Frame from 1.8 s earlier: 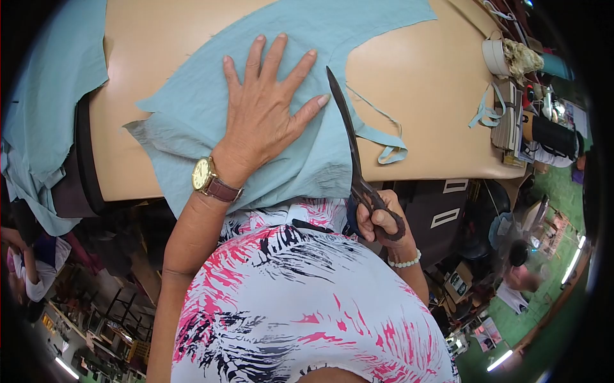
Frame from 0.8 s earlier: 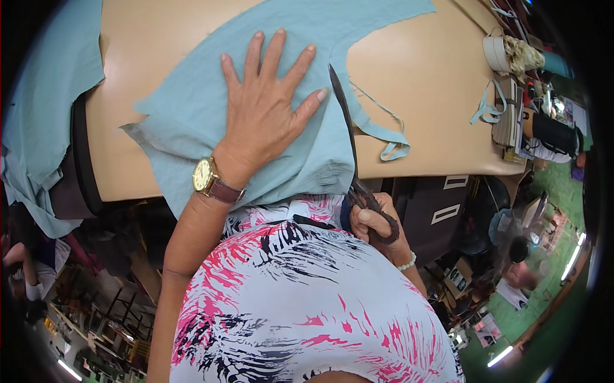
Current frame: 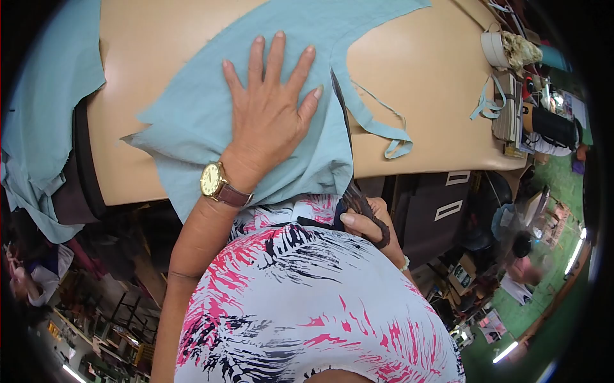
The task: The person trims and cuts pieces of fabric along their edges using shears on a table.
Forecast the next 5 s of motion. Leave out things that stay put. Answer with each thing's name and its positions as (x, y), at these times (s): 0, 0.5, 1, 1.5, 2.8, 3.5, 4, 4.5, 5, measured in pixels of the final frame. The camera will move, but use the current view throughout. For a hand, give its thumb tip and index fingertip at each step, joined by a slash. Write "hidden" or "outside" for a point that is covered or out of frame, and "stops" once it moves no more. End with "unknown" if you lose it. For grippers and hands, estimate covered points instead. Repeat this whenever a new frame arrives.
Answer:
large dark metal shears: (352, 178) (348, 163) (343, 156) (343, 159) (347, 163) (339, 164) (350, 165) (346, 157) (341, 151)
long curved light blue fabric piece: (280, 107) (276, 94) (274, 87) (270, 85) (276, 86) (276, 85) (272, 97) hidden hidden
left hand: (315, 91)/(315, 51) (315, 91)/(305, 46) (312, 92)/(300, 48) (310, 95)/(296, 52) (318, 96)/(309, 54) (307, 90)/(309, 52) (308, 69)/(305, 17) unknown
right hand: (345, 218)/(355, 226) (351, 211)/(346, 216) (340, 196)/(341, 214) (333, 201)/(340, 221) (339, 209)/(350, 226) (327, 208)/(338, 228) (348, 205)/(357, 221) (350, 198)/(357, 218) (340, 194)/(352, 213)

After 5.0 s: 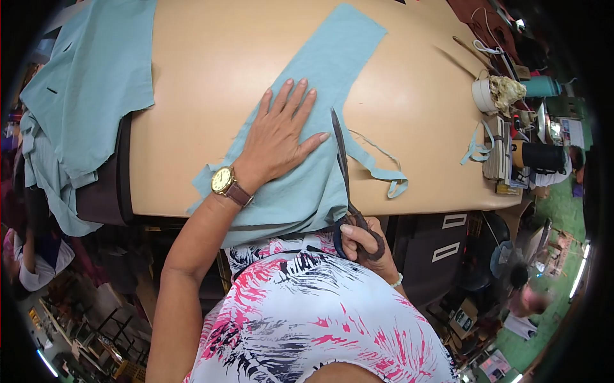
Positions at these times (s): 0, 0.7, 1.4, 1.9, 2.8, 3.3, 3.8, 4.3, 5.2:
large dark metal shears: (347, 191) (343, 200) (341, 194) (337, 187) (334, 195) (332, 189) (330, 195) stops
right hand: (345, 225)/(354, 242) (334, 233)/(344, 249) (341, 226)/(340, 246) (334, 223)/(339, 245) (323, 230)/(334, 249) (326, 223)/(326, 241) (320, 218)/(321, 235) (315, 219)/(313, 231) (313, 213)/(312, 226)

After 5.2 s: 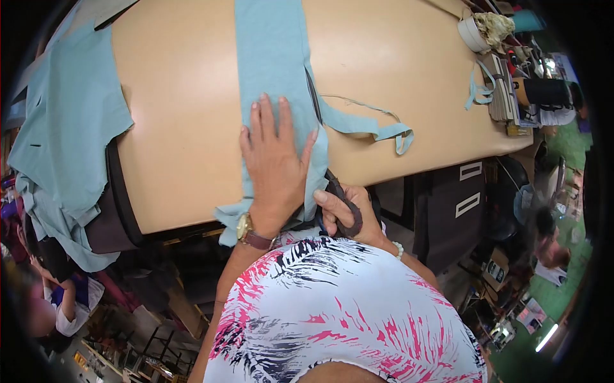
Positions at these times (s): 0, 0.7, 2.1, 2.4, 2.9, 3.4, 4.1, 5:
large dark metal shears: (328, 172) (330, 144) (331, 135) (331, 130) (334, 132) (334, 137) stops
long curved light blue fabric piece: (280, 123) (272, 114) (279, 139) (283, 141) (287, 143) (288, 143) (288, 144) (282, 131)
left hand: (311, 132)/(277, 98) (268, 49)/(263, 25) (299, 88)/(253, 34) (305, 95)/(259, 36) (307, 95)/(263, 36) (309, 94)/(267, 34) (302, 87)/(257, 32) (290, 77)/(261, 17)
right hand: (315, 192)/(318, 206) (332, 187)/(341, 204) (341, 204)/(337, 203) (340, 201)/(336, 200) (341, 203)/(337, 201) (335, 203)/(340, 204) (328, 201)/(342, 206) (342, 209)/(342, 209)

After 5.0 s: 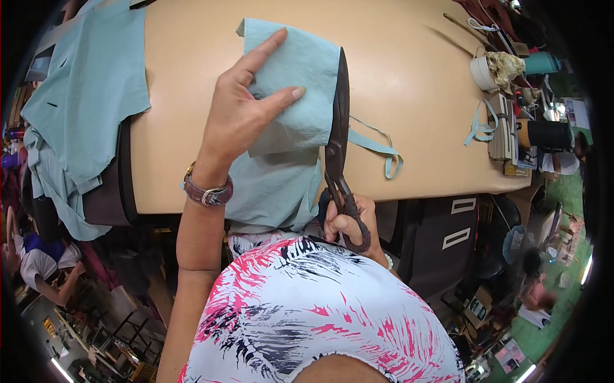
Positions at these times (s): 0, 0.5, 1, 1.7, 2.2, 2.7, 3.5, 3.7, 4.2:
large dark metal shears: (336, 153) (340, 155) (341, 156) (342, 159) (346, 160) (346, 158) (339, 165) (341, 161) (346, 158)
long curved light blue fabric piece: (286, 139) (291, 141) (294, 142) (296, 143) (300, 148) (301, 153) (287, 143) (294, 139) (301, 144)
left hand: (301, 92)/(285, 34) (305, 99)/(291, 37) (309, 104)/(297, 41) (312, 104)/(298, 42) (315, 124)/(305, 56) (317, 137)/(304, 68) (306, 74)/(282, 30) (309, 95)/(303, 39) (302, 114)/(295, 47)

